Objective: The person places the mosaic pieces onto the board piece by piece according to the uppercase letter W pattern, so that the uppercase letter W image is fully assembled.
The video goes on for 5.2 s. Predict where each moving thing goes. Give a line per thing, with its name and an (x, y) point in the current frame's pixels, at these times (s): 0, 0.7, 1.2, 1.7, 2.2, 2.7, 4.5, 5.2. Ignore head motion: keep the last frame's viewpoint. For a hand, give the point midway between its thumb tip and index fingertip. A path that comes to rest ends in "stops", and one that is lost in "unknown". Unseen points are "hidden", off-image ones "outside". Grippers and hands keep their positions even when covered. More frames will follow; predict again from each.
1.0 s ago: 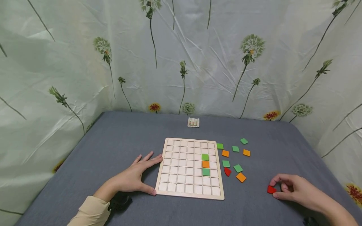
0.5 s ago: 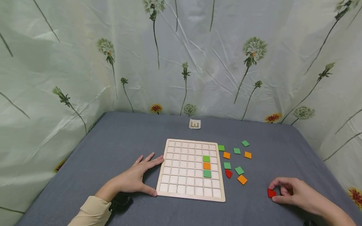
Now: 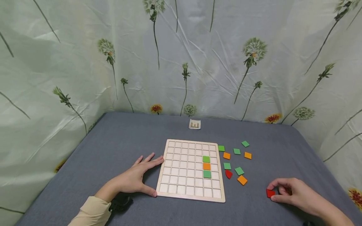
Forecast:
red quarter-circle tile: (271, 193) (259, 185) (245, 182) (232, 181) (221, 180) (215, 180) (209, 183) (208, 183)
right hand: (270, 196) (257, 188) (243, 186) (230, 184) (219, 183) (212, 184) (206, 186) (206, 186)

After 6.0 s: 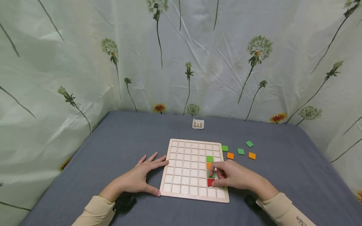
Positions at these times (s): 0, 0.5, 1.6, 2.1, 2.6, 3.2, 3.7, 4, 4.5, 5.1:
right hand: (210, 183) (210, 183) (232, 159) (236, 161) (241, 169) stops

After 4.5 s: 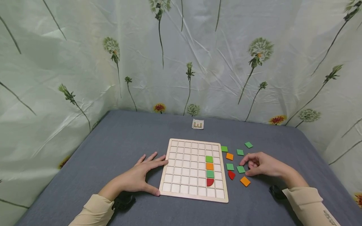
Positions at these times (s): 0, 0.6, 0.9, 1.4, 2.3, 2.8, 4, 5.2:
green square tile: (241, 169) (240, 167) (240, 166) (233, 162) (216, 167) (208, 174) (202, 181) (202, 182)
right hand: (243, 171) (241, 170) (242, 169) (234, 166) (218, 171) (210, 178) (204, 184) (203, 185)

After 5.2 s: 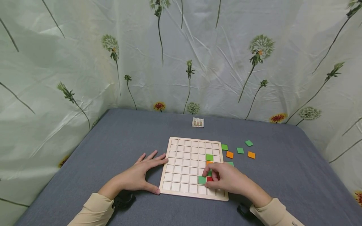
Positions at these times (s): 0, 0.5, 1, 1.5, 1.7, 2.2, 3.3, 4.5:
right hand: (203, 184) (203, 183) (205, 180) (215, 168) (220, 163) (230, 157) stops

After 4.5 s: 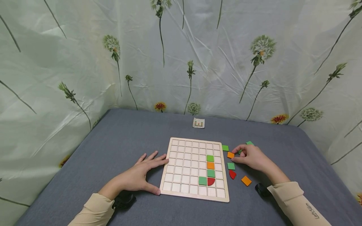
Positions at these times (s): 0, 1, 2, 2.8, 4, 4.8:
orange square tile: (231, 155) (228, 154) (212, 163) (201, 173) (194, 180) (194, 180)
right hand: (231, 159) (228, 158) (213, 168) (202, 177) (196, 183) (195, 184)

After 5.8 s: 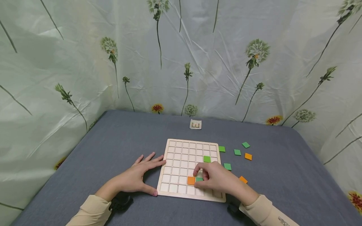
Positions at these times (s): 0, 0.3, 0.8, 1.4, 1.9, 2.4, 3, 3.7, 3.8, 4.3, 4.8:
green square tile: (227, 166) (227, 166) (227, 166) (227, 164) (228, 163) (228, 163) (228, 161) (223, 158) (222, 158) (213, 161) (204, 164)
right hand: (194, 183) (203, 174) (224, 164) (227, 165) (229, 166) (229, 166) (229, 164) (225, 161) (223, 161) (215, 164) (205, 168)

